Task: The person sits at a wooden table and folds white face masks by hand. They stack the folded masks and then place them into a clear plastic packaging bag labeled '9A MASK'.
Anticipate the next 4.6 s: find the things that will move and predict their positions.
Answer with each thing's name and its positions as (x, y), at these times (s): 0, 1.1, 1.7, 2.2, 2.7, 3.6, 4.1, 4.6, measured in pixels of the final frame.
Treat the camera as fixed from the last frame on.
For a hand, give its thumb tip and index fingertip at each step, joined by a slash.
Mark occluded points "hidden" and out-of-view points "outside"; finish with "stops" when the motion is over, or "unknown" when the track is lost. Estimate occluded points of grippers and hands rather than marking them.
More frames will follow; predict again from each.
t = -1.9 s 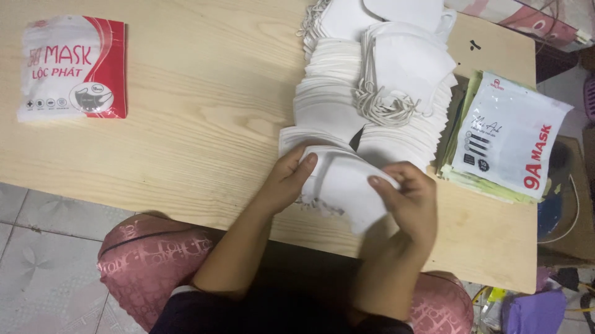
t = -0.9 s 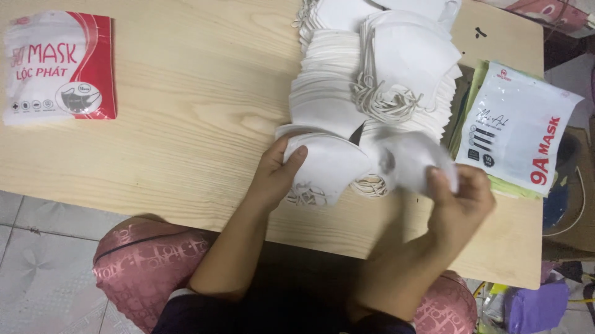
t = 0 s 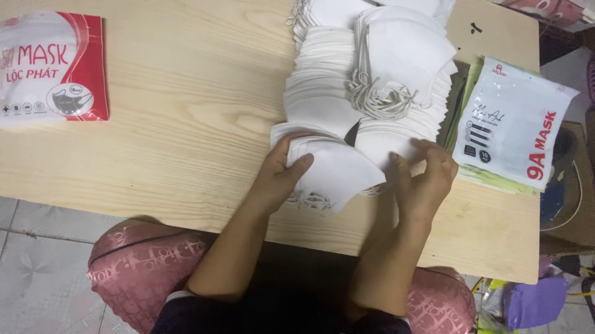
bundle of white face masks: (332, 171) (335, 177) (325, 175) (337, 176) (334, 172) (333, 173) (334, 172) (249, 143)
fanned pile of white face masks: (297, 132) (297, 132) (297, 132) (297, 132) (297, 132) (297, 132) (297, 132) (315, 169)
left hand: (308, 151)/(309, 132) (305, 148)/(322, 146) (304, 154)/(316, 160) (319, 155)/(326, 155) (314, 156)/(320, 151) (297, 146)/(315, 137) (311, 151)/(321, 143) (213, 124)/(223, 114)
right hand: (394, 154)/(412, 142) (393, 164)/(405, 155) (434, 174)/(443, 174) (367, 167)/(375, 164) (397, 157)/(424, 145) (392, 171)/(403, 172) (371, 166)/(380, 167) (324, 182)/(347, 144)

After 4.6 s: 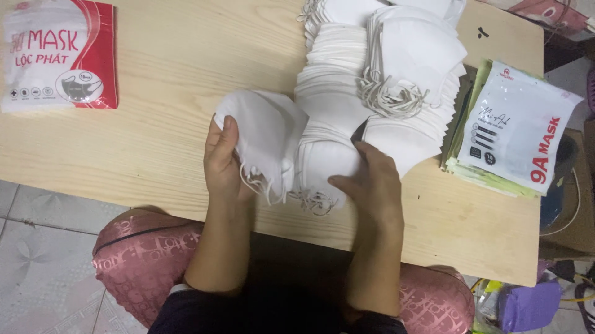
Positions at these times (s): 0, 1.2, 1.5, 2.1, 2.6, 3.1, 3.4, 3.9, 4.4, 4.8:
bundle of white face masks: (263, 139) (319, 164) (331, 175) (336, 184) (334, 180) (329, 172) (327, 173) (321, 169) (330, 180) (329, 177)
fanned pile of white face masks: (327, 167) (371, 135) stops
left hand: (228, 118)/(238, 109) (290, 142)/(299, 136) (315, 160)/(325, 148) (316, 157)/(326, 165) (321, 162)/(331, 159) (311, 156)/(317, 156) (309, 150)/(315, 153) (306, 150)/(314, 148) (320, 155)/(328, 153) (316, 160)/(324, 152)
right hand: (333, 181)/(357, 144) (397, 157)/(409, 154) (447, 173)/(451, 178) (362, 177)/(370, 173) (347, 176)/(365, 162) (382, 162)/(393, 162) (385, 163)/(405, 158) (442, 199)/(465, 185) (344, 179)/(356, 170) (387, 158)/(407, 148)

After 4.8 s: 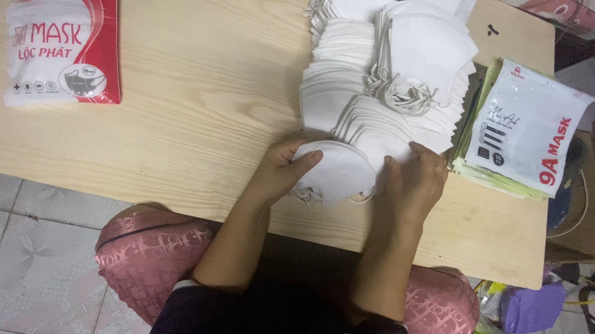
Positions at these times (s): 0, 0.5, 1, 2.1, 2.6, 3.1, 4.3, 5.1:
left hand: (319, 154)/(327, 146) (317, 147)/(327, 139) (324, 144)/(331, 140) (319, 146)/(326, 139) (314, 145)/(322, 132) (318, 143)/(329, 136) stops
right hand: (391, 154)/(412, 143) (466, 178)/(481, 186) (364, 164)/(376, 165) (387, 160)/(406, 153) (433, 187)/(458, 182) (360, 167)/(370, 158) (387, 151)/(391, 147) (434, 172)/(458, 173)

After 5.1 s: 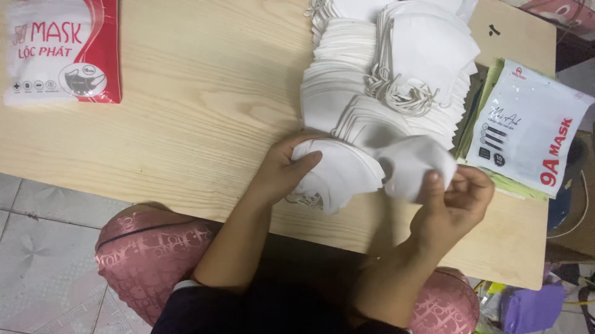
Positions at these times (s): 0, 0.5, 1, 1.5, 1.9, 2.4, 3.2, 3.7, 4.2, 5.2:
bundle of white face masks: (335, 173) (333, 174) (335, 173) (333, 174) (329, 172) (316, 174) (335, 192) (335, 196) (323, 174) (303, 194)
left hand: (321, 154)/(329, 139) (321, 147)/(328, 134) (322, 150)/(327, 136) (321, 154)/(328, 140) (323, 154)/(325, 126) (299, 145)/(284, 103) (293, 168)/(328, 156) (311, 162)/(331, 160) (309, 165)/(316, 150) (269, 135)/(296, 147)
right hand: (436, 174)/(461, 175) (379, 183)/(399, 167) (384, 147)/(399, 143) (460, 175)/(465, 185) (359, 157)/(367, 158) (363, 183)/(338, 155) (329, 204)/(353, 183) (340, 187)/(347, 176) (343, 167)/(341, 156) (309, 217)/(317, 184)

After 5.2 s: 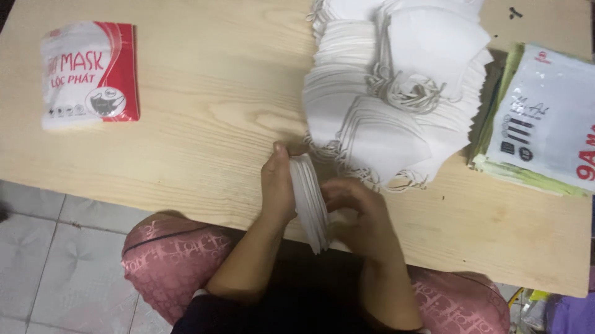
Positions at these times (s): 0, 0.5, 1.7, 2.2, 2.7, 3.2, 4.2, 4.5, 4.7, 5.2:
left hand: (273, 143)/(302, 153) (281, 144)/(305, 169) (282, 143)/(307, 166) (282, 140)/(305, 162) (280, 138)/(305, 163) (281, 142)/(305, 164) stops
right hand: (316, 223)/(323, 189) (326, 218)/(328, 190) (322, 209)/(322, 187) (335, 195)/(320, 187) (329, 201)/(328, 178) (322, 209)/(324, 190) (325, 208)/(314, 193) (326, 212)/(322, 187) (328, 207)/(319, 186) (328, 203)/(327, 172)

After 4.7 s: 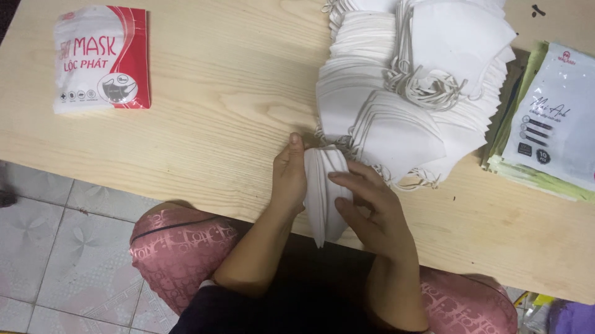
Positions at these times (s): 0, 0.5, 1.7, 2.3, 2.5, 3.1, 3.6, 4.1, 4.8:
bundle of white face masks: (325, 194) (328, 193) (360, 160) (299, 128) (267, 117) (167, 108) (13, 136) (311, 186) (346, 179)
9A MASK plastic bag: (563, 113) (563, 113) (563, 113) (563, 113) (588, 118) outside (237, 154) (240, 162) (250, 163)
left hand: (291, 135)/(312, 161) (291, 134)/(313, 157) (267, 146)/(317, 123) (305, 151)/(295, 129) (277, 140)/(273, 117) (191, 132)/(207, 129) (95, 141)/(88, 131) (289, 201)/(309, 187) (272, 185)/(274, 165)
right hand: (340, 202)/(333, 180) (341, 198)/(341, 166) (374, 182)/(398, 157) (515, 181)/(533, 159) (548, 189)/(556, 152) outside (226, 104)/(245, 63) (332, 210)/(323, 168) (353, 191)/(357, 159)

